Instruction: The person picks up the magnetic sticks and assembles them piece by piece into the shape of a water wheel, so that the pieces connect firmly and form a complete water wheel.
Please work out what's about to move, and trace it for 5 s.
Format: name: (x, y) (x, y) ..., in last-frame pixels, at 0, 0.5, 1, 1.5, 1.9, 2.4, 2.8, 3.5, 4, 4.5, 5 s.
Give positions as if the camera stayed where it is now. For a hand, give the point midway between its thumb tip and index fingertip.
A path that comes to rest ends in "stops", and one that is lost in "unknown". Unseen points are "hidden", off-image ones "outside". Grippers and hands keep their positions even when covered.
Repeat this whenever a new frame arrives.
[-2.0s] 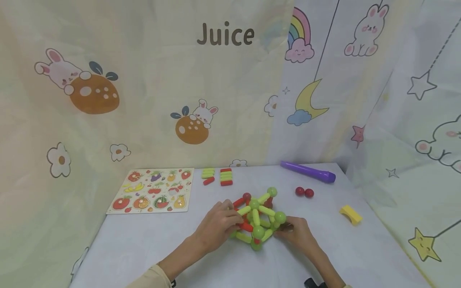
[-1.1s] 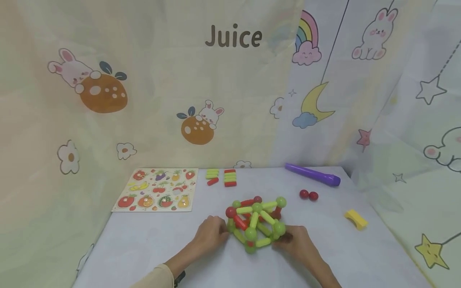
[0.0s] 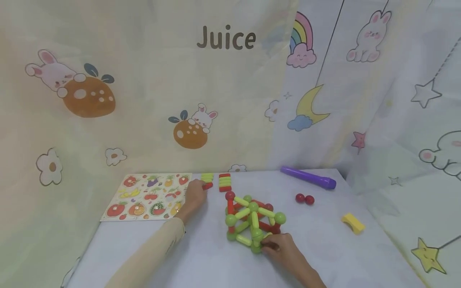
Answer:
red magnetic stick: (230, 207) (230, 207) (230, 206) (232, 203) (232, 203) (231, 206) (231, 206) (249, 194) stops
red magnetic stick: (207, 186) (213, 198) (236, 219) (246, 228) (245, 229) (244, 227) (244, 227) (241, 212) (241, 212) (241, 211) (240, 208)
red magnetic stick: (225, 189) (225, 189) (225, 189) (225, 189) (225, 189) (225, 189) (225, 189) (225, 189) (226, 189) (226, 194) (243, 216)
left hand: (206, 188) (210, 201) (231, 220) (244, 228) (245, 228) (234, 224) (234, 236) (239, 216) (223, 191) (224, 196) (240, 217)
right hand: (262, 251) (261, 251) (262, 250) (262, 250) (262, 250) (275, 245) (278, 236) (273, 256) (276, 254) (275, 255) (269, 256)

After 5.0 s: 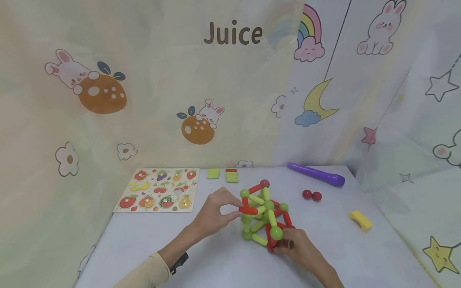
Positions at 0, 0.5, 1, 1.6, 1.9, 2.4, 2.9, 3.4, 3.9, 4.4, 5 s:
red and green magnetic wheel structure: (265, 217) (266, 217) (265, 217) (265, 217) (265, 217) (263, 216) (253, 222) (249, 221) stops
red magnetic stick: (255, 189) (255, 189) (255, 189) (255, 189) (254, 189) (250, 190) (230, 210) (228, 214) stops
red magnetic stick: (246, 202) hidden hidden (245, 202) (245, 204) (244, 208) (245, 228) (250, 228) stops
red magnetic stick: (248, 210) (264, 229) (262, 228) (259, 227) (258, 227) (260, 229) (271, 227) (271, 219) stops
left hand: (245, 211) (260, 229) (260, 227) (253, 224) (250, 207) (242, 195) (230, 221) (226, 222) (220, 205) (226, 205) (226, 204)
right hand: (274, 250) (275, 249) (275, 249) (272, 250) (273, 252) (275, 250) (282, 229) (278, 219) (275, 213) (274, 202) (272, 204)

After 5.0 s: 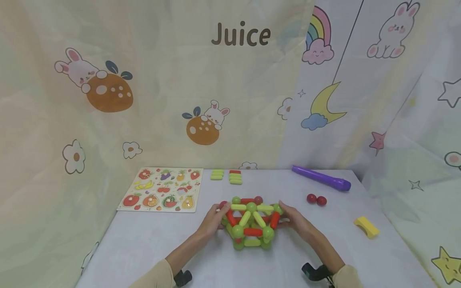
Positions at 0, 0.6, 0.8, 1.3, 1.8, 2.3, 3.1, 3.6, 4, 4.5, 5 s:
red magnetic stick: (230, 218) (231, 225) (230, 225) (227, 224) (226, 229) hidden hidden hidden (226, 239) stops
red magnetic stick: (253, 232) (252, 239) (250, 240) (246, 239) (244, 241) (246, 243) stops
red magnetic stick: (274, 221) (275, 229) (274, 230) (270, 232) (267, 237) (269, 238) stops
left hand: (229, 206) (231, 208) (231, 206) (229, 200) (230, 203) (233, 212) (234, 214) (234, 215) (216, 182) (212, 180) (213, 186)
right hand: (276, 207) (274, 212) (275, 212) (274, 211) (272, 213) (273, 218) (269, 217) (269, 218) (281, 211) (297, 215) (296, 216)

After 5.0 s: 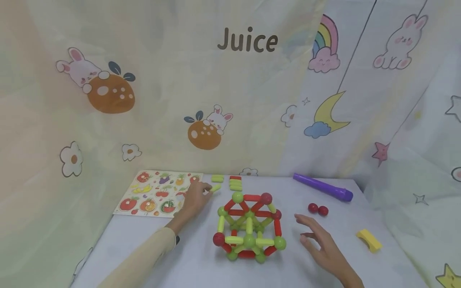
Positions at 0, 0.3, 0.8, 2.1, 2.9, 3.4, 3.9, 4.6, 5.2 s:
green magnetic stick: (215, 189) (218, 201) (240, 228) (242, 232) stops
green magnetic stick: (218, 180) (218, 180) (218, 180) (218, 180) (218, 181) (215, 186) (230, 208) (233, 209) (235, 209)
left hand: (213, 191) (214, 205) (238, 227) (215, 184) (214, 183) (214, 190) (227, 215) (234, 216) (233, 219)

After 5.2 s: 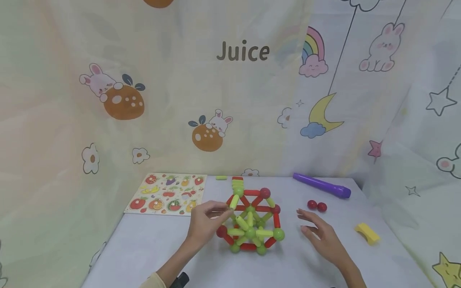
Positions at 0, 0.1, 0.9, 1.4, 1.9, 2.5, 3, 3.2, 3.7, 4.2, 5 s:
red magnetic ball: (322, 207) (322, 207) (320, 208) (311, 201) (241, 212) (234, 214) stops
left hand: (233, 210) (231, 211) (228, 217) (227, 219) (226, 223) (225, 221) (234, 218) (237, 219) (238, 216) (238, 215) (234, 213)
right hand: (301, 219) (308, 215) (324, 210) (313, 203) (244, 216) (236, 219) (237, 217) (238, 217) (239, 217) (240, 219) (243, 226)

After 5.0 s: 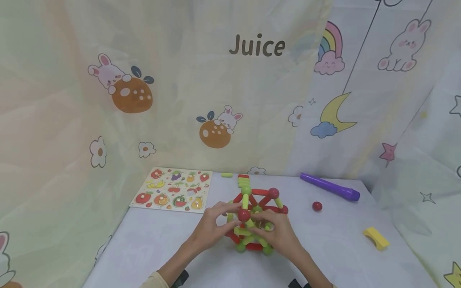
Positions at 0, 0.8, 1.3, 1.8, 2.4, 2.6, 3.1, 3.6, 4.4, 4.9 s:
green magnetic stick: (227, 175) (227, 175) (227, 175) (227, 175) (222, 192) (217, 205) (220, 228) (258, 221) hidden hidden
left hand: (242, 214) (235, 208) (222, 176) (224, 178) (219, 196) (213, 211) (217, 231) (255, 224) (268, 230) (270, 229)
right hand: (251, 227) (294, 227) (295, 228) (290, 232) (288, 236) (288, 236) stops

